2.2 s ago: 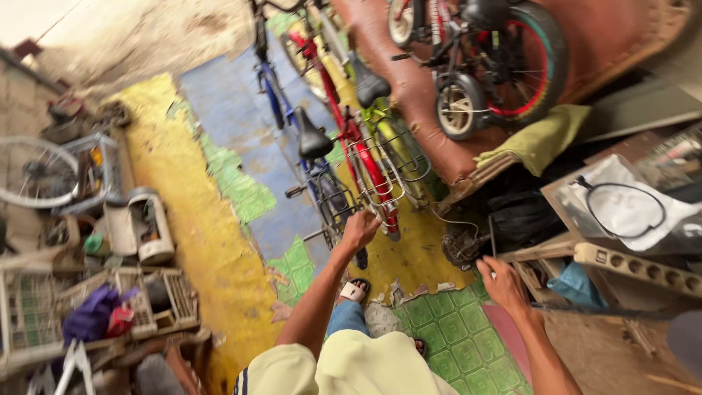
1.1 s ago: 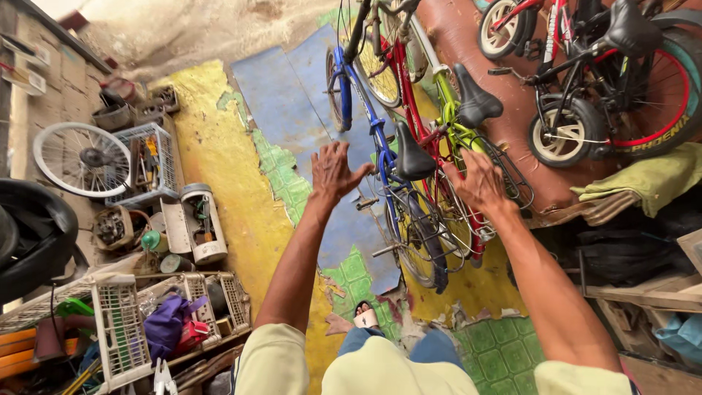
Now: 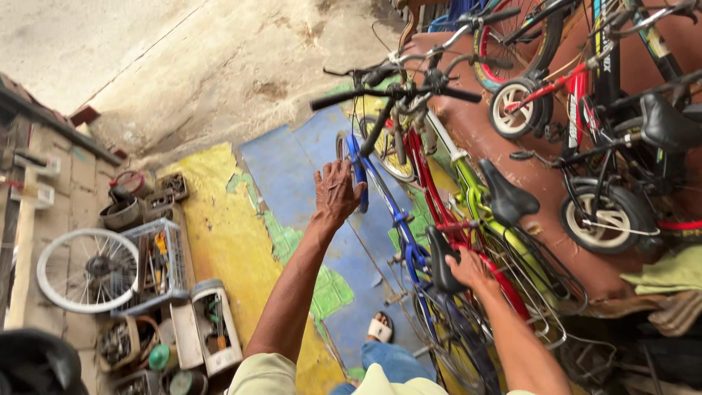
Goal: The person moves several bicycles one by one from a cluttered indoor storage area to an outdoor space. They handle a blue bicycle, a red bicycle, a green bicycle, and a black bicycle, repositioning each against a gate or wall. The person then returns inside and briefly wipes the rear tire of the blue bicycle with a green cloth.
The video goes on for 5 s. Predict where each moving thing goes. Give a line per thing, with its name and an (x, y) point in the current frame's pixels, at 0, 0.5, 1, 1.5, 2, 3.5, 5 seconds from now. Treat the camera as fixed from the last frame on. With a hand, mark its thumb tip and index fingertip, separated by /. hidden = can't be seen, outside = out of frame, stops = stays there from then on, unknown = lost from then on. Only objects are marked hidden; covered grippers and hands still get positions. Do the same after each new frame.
blue folding bicycle: (410, 244) (403, 234) (405, 221) (396, 229) (381, 228) (417, 299) (474, 381)
left hand: (363, 186)/(348, 163) (343, 128)/(330, 101) (333, 126)/(335, 112) (317, 143)/(312, 140) (283, 154)/(279, 159) (302, 230)/(294, 233) (374, 382)/(354, 388)
right hand: (442, 253)/(456, 240) (430, 251)/(452, 237) (437, 255)/(459, 242) (421, 270)/(441, 257) (425, 275)/(467, 296) (491, 372)/(497, 388) outside

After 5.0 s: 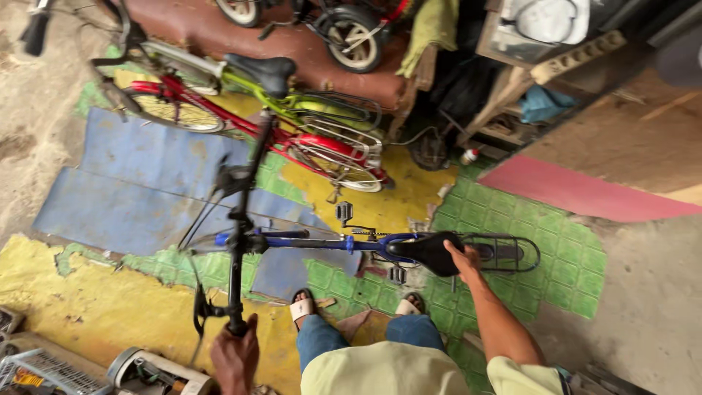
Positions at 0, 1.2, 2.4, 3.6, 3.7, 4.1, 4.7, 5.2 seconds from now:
blue folding bicycle: (347, 244) (477, 237) (590, 244) outside outside outside outside outside
left hand: (254, 315)/(246, 333) (425, 292)/(422, 317) (553, 296)/(548, 319) (612, 322)/(594, 315) (622, 325)/(603, 319) (655, 333)/(636, 326) (695, 337)/(668, 331) outside
right hand: (440, 235)/(454, 242) (557, 232)/(570, 233) (655, 255)/(669, 242) outside outside outside outside outside

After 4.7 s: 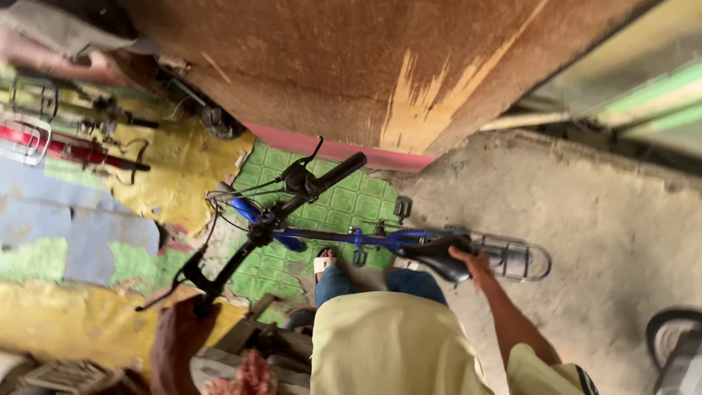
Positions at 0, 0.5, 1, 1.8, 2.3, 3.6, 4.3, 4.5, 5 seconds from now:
blue folding bicycle: (356, 238) (359, 247) (405, 242) (479, 265) (559, 286) (674, 302) (662, 379) outside outside
left hand: (218, 304)/(207, 300) (228, 348)/(217, 346) (311, 356)/(295, 353) (412, 389)/(397, 381) outside outside outside outside outside
right hand: (444, 244)/(455, 243) (453, 245)/(479, 239) (494, 225)/(508, 218) (561, 237)/(561, 227) (630, 243)/(624, 228) outside (701, 287)/(681, 264) (686, 308)/(669, 281) (667, 392)/(640, 363)

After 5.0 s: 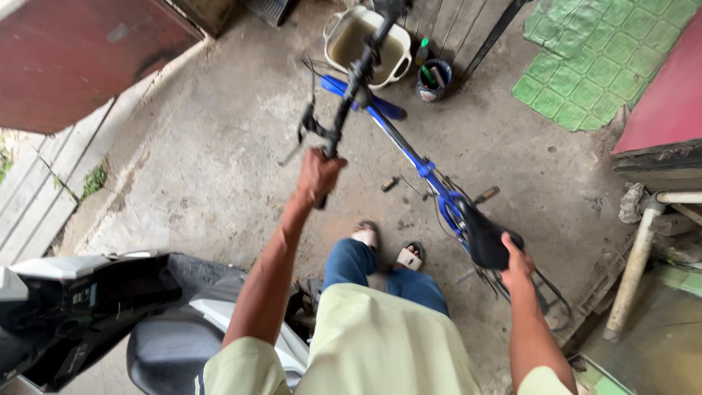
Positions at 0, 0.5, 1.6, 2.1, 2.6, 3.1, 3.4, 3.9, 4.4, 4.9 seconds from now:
blue folding bicycle: (426, 169) (368, 127) (287, 88) (286, 85) (284, 80) (282, 78) (282, 81) (280, 86) (280, 83) (271, 81)
left hand: (343, 163)/(332, 173) (239, 98)/(225, 106) (119, 54)/(109, 62) (115, 45)/(105, 49) (120, 41)/(112, 48) (118, 38)/(112, 45) (116, 52)/(112, 57) (120, 60)/(110, 71) (141, 75)/(134, 89) (341, 100)/(328, 109)
right hand: (505, 227)/(508, 230) (424, 162)/(437, 170) (310, 94)/(333, 110) (325, 93)/(341, 109) (341, 137)/(346, 160) (329, 118)/(338, 128) (328, 112)/(323, 122) (326, 104)/(327, 121) (366, 115)/(368, 128) (457, 122)/(463, 122)

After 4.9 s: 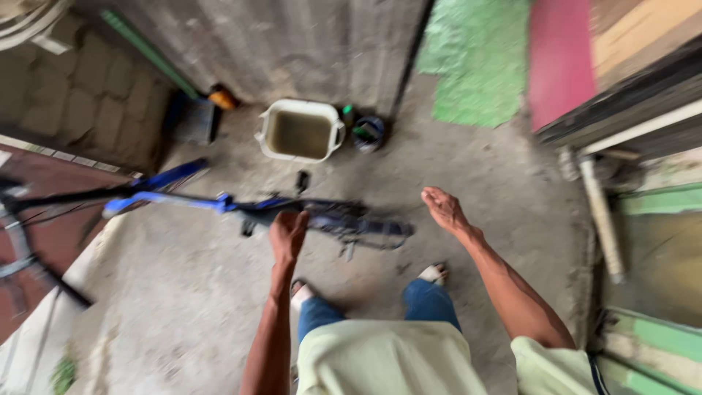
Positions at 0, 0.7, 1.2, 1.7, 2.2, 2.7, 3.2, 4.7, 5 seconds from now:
left hand: (308, 209)/(298, 222) (587, 83)/(565, 88) outside outside outside outside outside outside outside
right hand: (417, 187)/(419, 182) (618, 98)/(616, 86) outside outside outside outside outside outside outside

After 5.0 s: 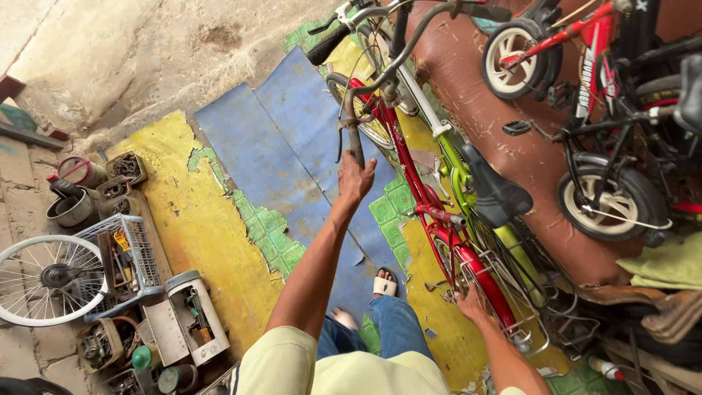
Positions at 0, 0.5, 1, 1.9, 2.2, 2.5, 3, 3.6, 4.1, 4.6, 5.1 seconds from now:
red bicycle without a saddle: (430, 208) (420, 200) (413, 207) (417, 245) (401, 241) (393, 232) (356, 213) (316, 190) (285, 126) (263, 69) (246, 51)
left hand: (376, 156)/(349, 148) (360, 146)/(346, 144) (344, 156)/(332, 152) (305, 227)/(299, 227) (284, 238)/(283, 236) (272, 239)/(269, 240) (240, 218)/(239, 220) (208, 178)/(206, 177) (195, 74)/(182, 67) outside outside
right hand: (449, 284)/(470, 268) (452, 268)/(458, 274) (448, 291)/(452, 297) (444, 347)/(448, 351) (428, 347)/(431, 349) (421, 337)/(423, 346) (384, 314)/(390, 323) (338, 285)/(341, 285) (324, 213)/(329, 215) (304, 146)/(309, 153) (281, 148)/(284, 154)

